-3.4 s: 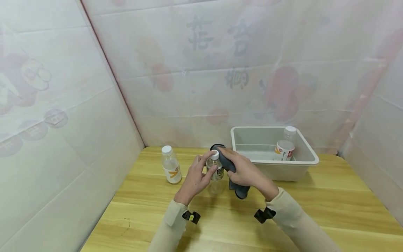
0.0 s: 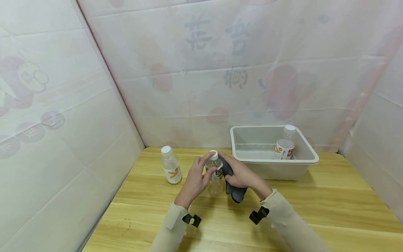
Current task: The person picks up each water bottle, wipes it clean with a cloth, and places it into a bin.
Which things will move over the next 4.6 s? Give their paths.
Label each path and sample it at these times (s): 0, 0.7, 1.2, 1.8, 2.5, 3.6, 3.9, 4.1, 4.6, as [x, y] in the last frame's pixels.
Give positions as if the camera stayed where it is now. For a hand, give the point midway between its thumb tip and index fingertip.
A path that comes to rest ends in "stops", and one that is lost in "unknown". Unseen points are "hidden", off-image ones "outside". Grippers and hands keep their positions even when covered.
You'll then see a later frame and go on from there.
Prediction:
dark gray cloth: [230, 178] [232, 189] [233, 193] [234, 192] [237, 180] [233, 169] [232, 168] [231, 168] [232, 172]
right hand: [228, 164] [230, 173] [230, 179] [232, 177] [236, 168] [232, 157] [231, 156] [230, 156] [228, 158]

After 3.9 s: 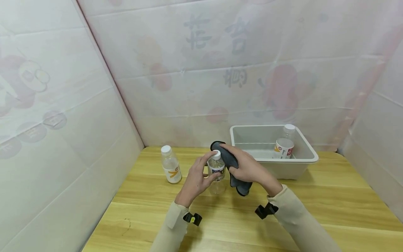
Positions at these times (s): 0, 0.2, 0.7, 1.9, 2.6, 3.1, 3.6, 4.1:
dark gray cloth: [232, 167] [231, 168] [232, 171] [233, 174] [232, 175] [232, 176] [232, 178] [232, 180]
right hand: [231, 156] [230, 156] [228, 157] [227, 159] [227, 161] [227, 161] stops

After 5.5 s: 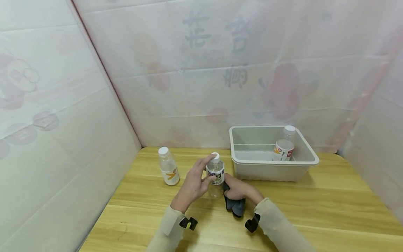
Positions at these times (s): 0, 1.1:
right hand: [229, 186] [232, 178]

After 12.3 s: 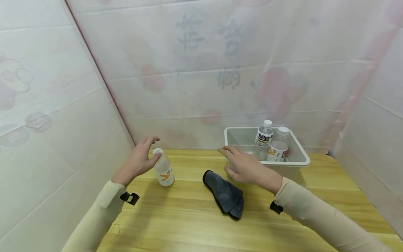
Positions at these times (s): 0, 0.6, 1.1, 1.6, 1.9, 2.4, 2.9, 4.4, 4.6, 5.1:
dark gray cloth: [224, 194] [224, 194] [223, 194] [223, 194] [222, 192] [223, 184] [220, 181] [211, 170] stops
small bottle with white-and-orange label: [163, 169] [163, 169] [164, 169] [164, 168] [165, 168] [169, 169] [177, 170] [197, 172] stops
left hand: [165, 146] [165, 155] [167, 158] [169, 159] [169, 159] [174, 160] [183, 161] [203, 163] stops
right hand: [227, 159] [220, 175] [221, 182] [220, 189] [223, 186] [224, 177] [221, 172] [214, 160] [212, 160] [215, 154]

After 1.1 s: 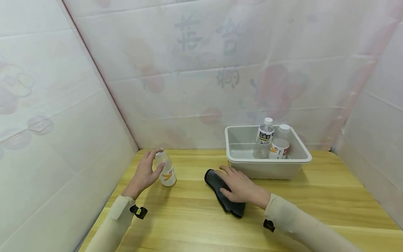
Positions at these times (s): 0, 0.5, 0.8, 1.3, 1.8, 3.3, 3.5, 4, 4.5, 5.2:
dark gray cloth: [225, 193] [224, 192] [223, 191] [224, 183] [221, 180] [212, 170] [211, 169] [210, 170] [206, 169] [202, 171]
small bottle with white-and-orange label: [166, 169] [165, 168] [166, 168] [170, 168] [178, 170] [198, 172] [199, 171] [198, 171] [196, 169] [197, 167]
left hand: [169, 158] [170, 159] [171, 159] [175, 159] [184, 161] [204, 162] [205, 162] [205, 161] [203, 159] [203, 158]
right hand: [222, 181] [222, 187] [224, 185] [225, 176] [222, 170] [215, 159] [213, 159] [216, 153] [214, 159] [208, 158]

